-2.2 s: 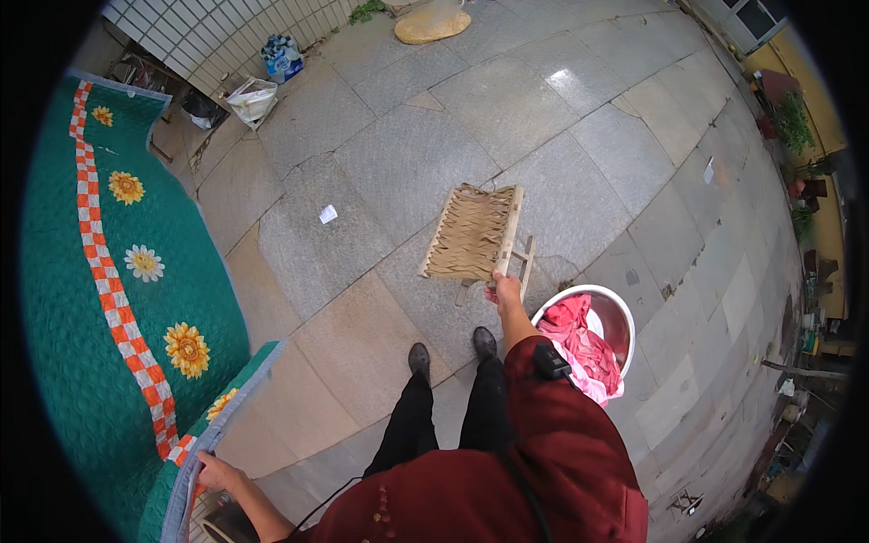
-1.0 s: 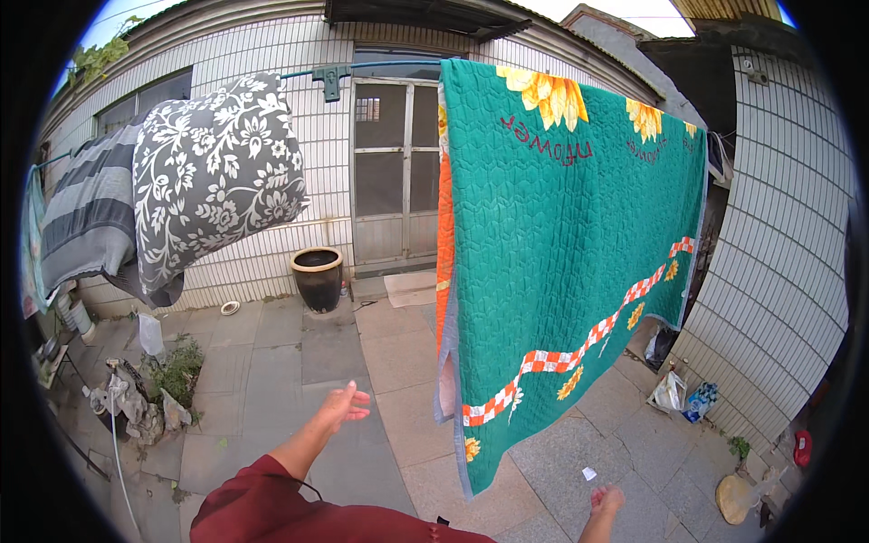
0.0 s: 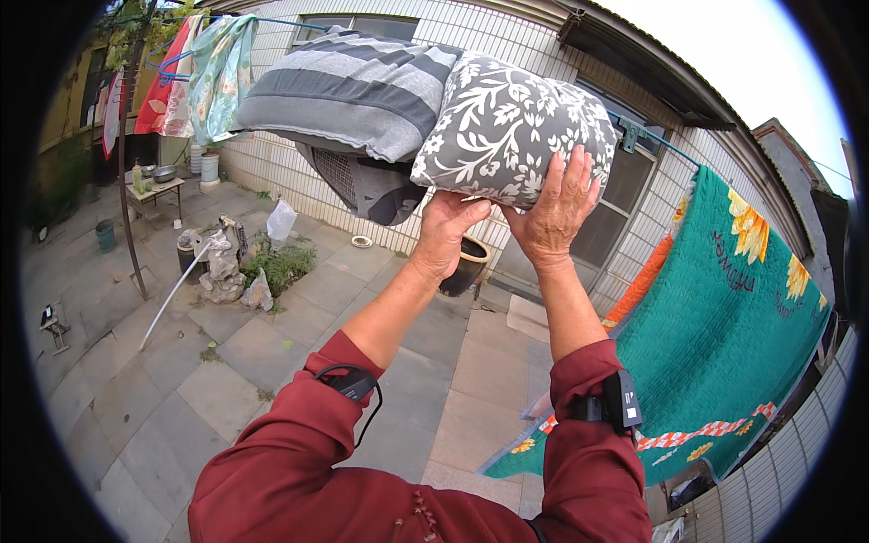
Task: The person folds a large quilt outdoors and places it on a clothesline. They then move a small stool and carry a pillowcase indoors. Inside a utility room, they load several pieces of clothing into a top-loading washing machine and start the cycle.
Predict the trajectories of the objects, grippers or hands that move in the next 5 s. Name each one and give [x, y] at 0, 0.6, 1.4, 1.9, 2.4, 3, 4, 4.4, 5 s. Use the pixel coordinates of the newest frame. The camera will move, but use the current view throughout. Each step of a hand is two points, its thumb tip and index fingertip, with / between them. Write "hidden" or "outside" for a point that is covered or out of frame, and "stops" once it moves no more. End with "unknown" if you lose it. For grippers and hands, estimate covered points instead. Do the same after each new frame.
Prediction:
gray and white floral pillow: [516, 133] [528, 102] [467, 260] [392, 413] [451, 542] outside stops
left hand: [483, 208]/[478, 179] [447, 135]/[474, 147] [437, 233]/[441, 233] [404, 364]/[404, 372] [509, 502]/[503, 504] [507, 482]/[502, 476] [324, 280]/[318, 276] [316, 146]/[310, 149] [352, 201]/[358, 207]
right hand: [508, 198]/[557, 152] [578, 97]/[606, 58] [528, 264]/[508, 254] [439, 433]/[439, 432] outside outside [495, 450]/[494, 449] [407, 195]/[408, 175] [389, 203]/[383, 189]

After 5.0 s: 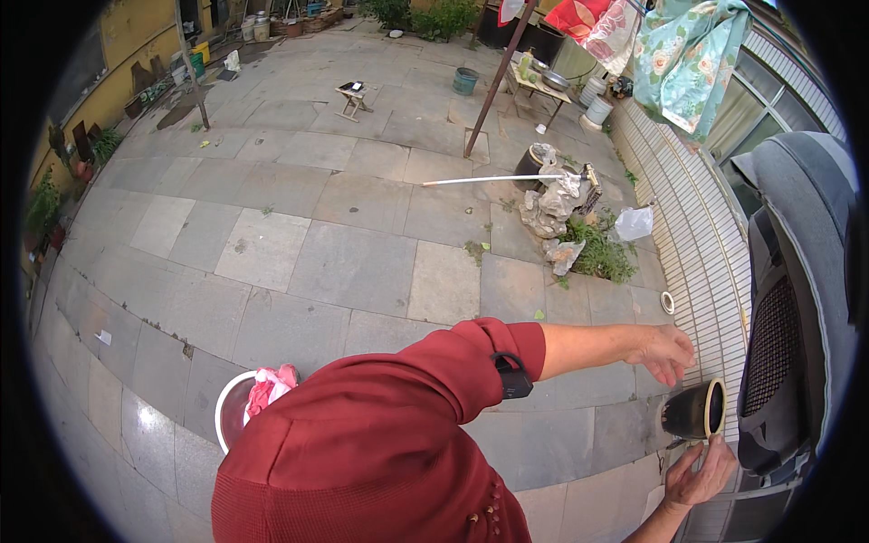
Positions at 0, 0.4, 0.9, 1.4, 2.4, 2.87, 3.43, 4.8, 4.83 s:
left hand: [690, 358]/[687, 357] [377, 270]/[379, 276] [276, 222]/[283, 227] [252, 185]/[256, 190] [247, 76]/[250, 80] [250, 62]/[247, 69] [261, 31]/[261, 35] [252, 14]/[252, 16] [251, 14]/[251, 16]
right hand: [706, 441]/[722, 430] [581, 361]/[590, 349] [450, 253]/[454, 247] [421, 168]/[425, 167] [354, 105]/[359, 107] [327, 57]/[329, 59] [329, 49]/[332, 50] [307, 15]/[309, 16] [306, 14]/[308, 15]

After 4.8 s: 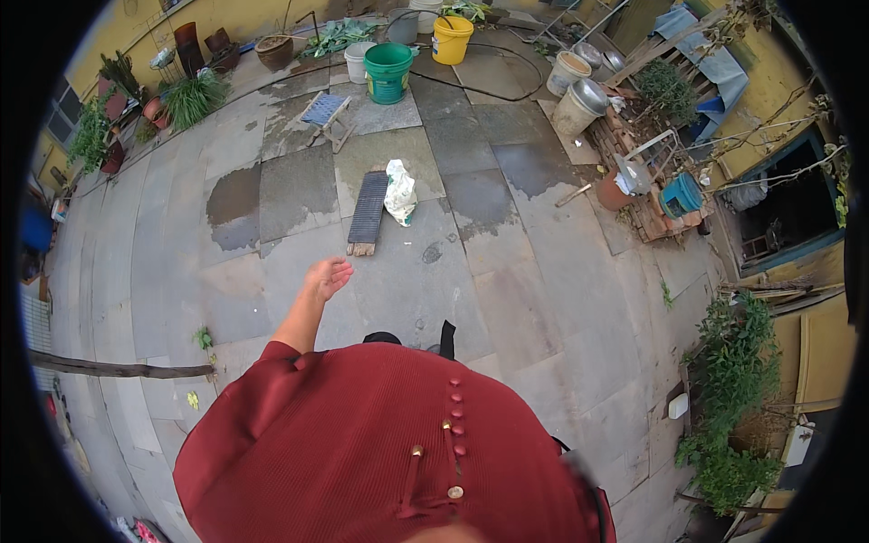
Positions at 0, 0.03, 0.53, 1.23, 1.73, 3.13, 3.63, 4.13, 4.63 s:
left hand: [340, 256]/[343, 258] [336, 248]/[340, 251] [378, 140]/[381, 144] [455, 59]/[456, 64] [451, 19]/[451, 22] outside outside outside outside
right hand: [507, 410]/[509, 413] [516, 396]/[517, 400] [543, 210]/[544, 212] [588, 111]/[589, 113] [545, 48]/[545, 49] outside outside outside outside

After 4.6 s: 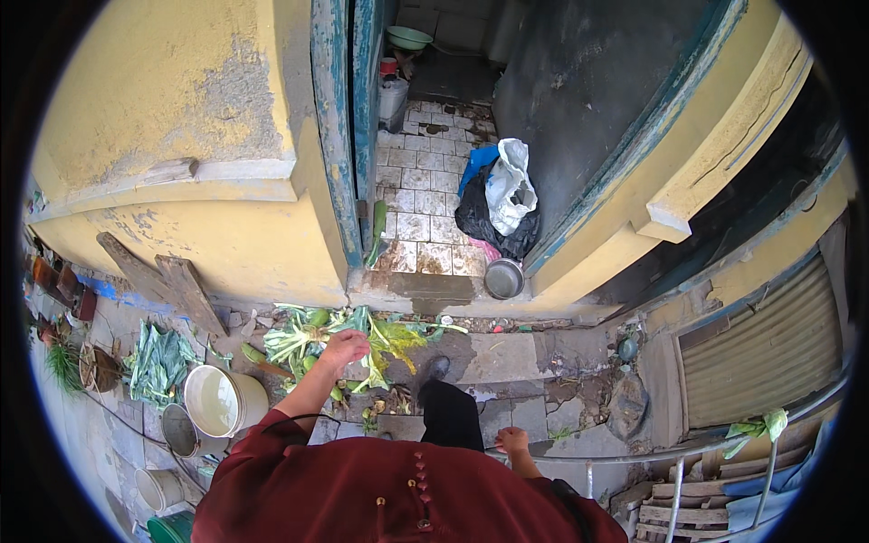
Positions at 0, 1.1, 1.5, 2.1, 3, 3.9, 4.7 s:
light green plastic basin: [409, 37] [409, 37] [409, 37] [409, 37] [409, 37] [406, 40] [452, 48]
left hand: [361, 337]/[365, 338] [444, 93]/[445, 98] [435, 63]/[438, 69] [433, 36]/[434, 40] [424, 26]/[425, 29] [434, 29]/[436, 31] [441, 30]/[443, 34]
right hand: [499, 431]/[498, 432] [526, 193]/[523, 198] [545, 148]/[545, 152] [534, 92]/[537, 96] [457, 34]/[457, 38] [425, 39]/[427, 41] [461, 45]/[461, 46]

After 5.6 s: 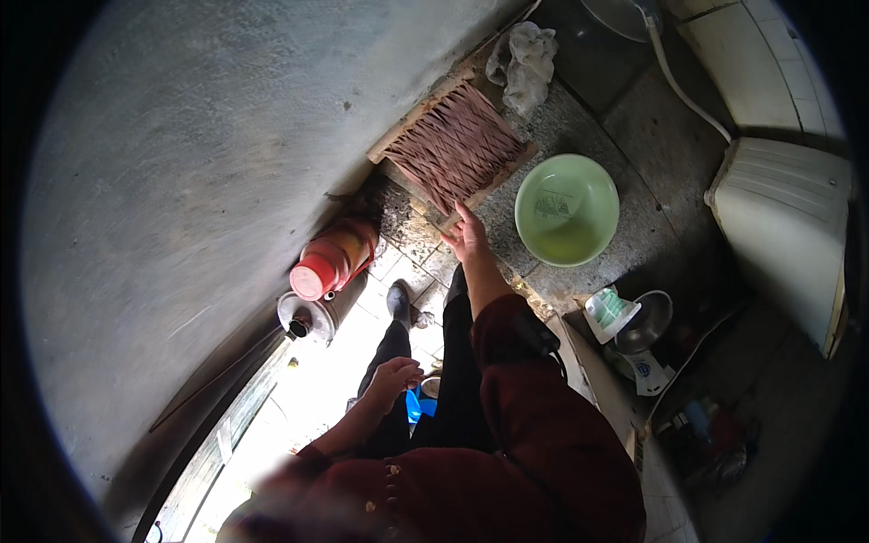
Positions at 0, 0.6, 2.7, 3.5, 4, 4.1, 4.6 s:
reddish-brown woven folding stool: [454, 147] [473, 199] [329, 393] [282, 330] [284, 331] [284, 331] hidden
left hand: [412, 366]/[418, 366] [364, 380]/[372, 376] [319, 431]/[333, 418] [286, 351]/[301, 346] [304, 359]/[311, 357] [296, 363]/[302, 363] [307, 353]/[314, 345]
right hand: [461, 202]/[456, 208] [482, 267]/[484, 282] [358, 435]/[363, 432] [395, 397]/[402, 392] [374, 400]/[378, 399] [382, 397]/[388, 398] [502, 405]/[501, 410]

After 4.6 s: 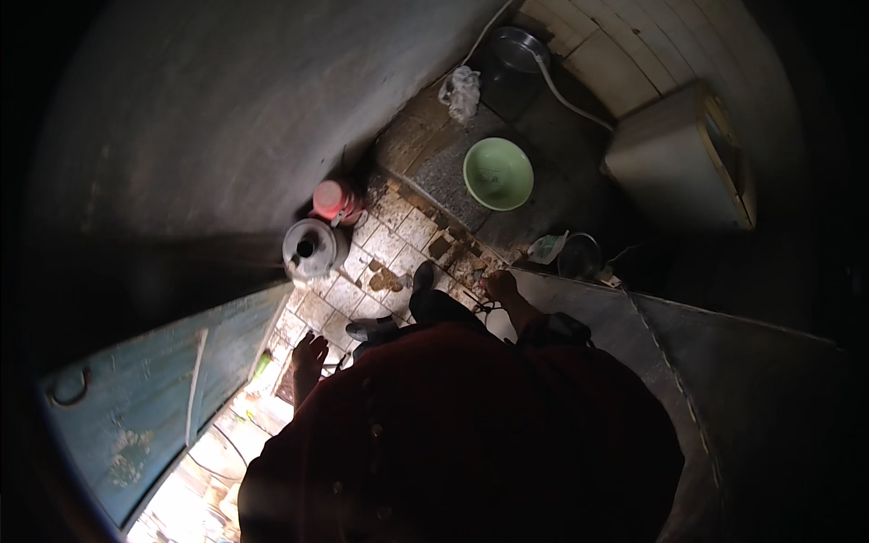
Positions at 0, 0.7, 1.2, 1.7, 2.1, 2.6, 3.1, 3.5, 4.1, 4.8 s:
cream outer spin-tub lid: [743, 190] [743, 190] [743, 190] [743, 190] [743, 190] [743, 190] [743, 190] [742, 177] [775, 145] [775, 145]
white inner spin-tub cover: hidden hidden hidden hidden hidden hidden hidden hidden [749, 167] [765, 154]
left hand: [306, 334]/[312, 334] [389, 131]/[390, 141] [455, 89]/[451, 96] [573, 69]/[566, 74] [646, 86]/[641, 89] [687, 97]/[678, 85] [695, 103]/[687, 88] [697, 103]/[690, 90] [697, 101]/[690, 91] [702, 106]/[696, 96]
right hand: [478, 280]/[485, 287] [541, 219]/[541, 225] [564, 193]/[561, 197] [622, 182]/[619, 183] [679, 191]/[677, 189] [732, 188]/[731, 185] [741, 200]/[738, 199] [748, 199]/[745, 197] [764, 184]/[759, 190] [767, 161]/[774, 164]

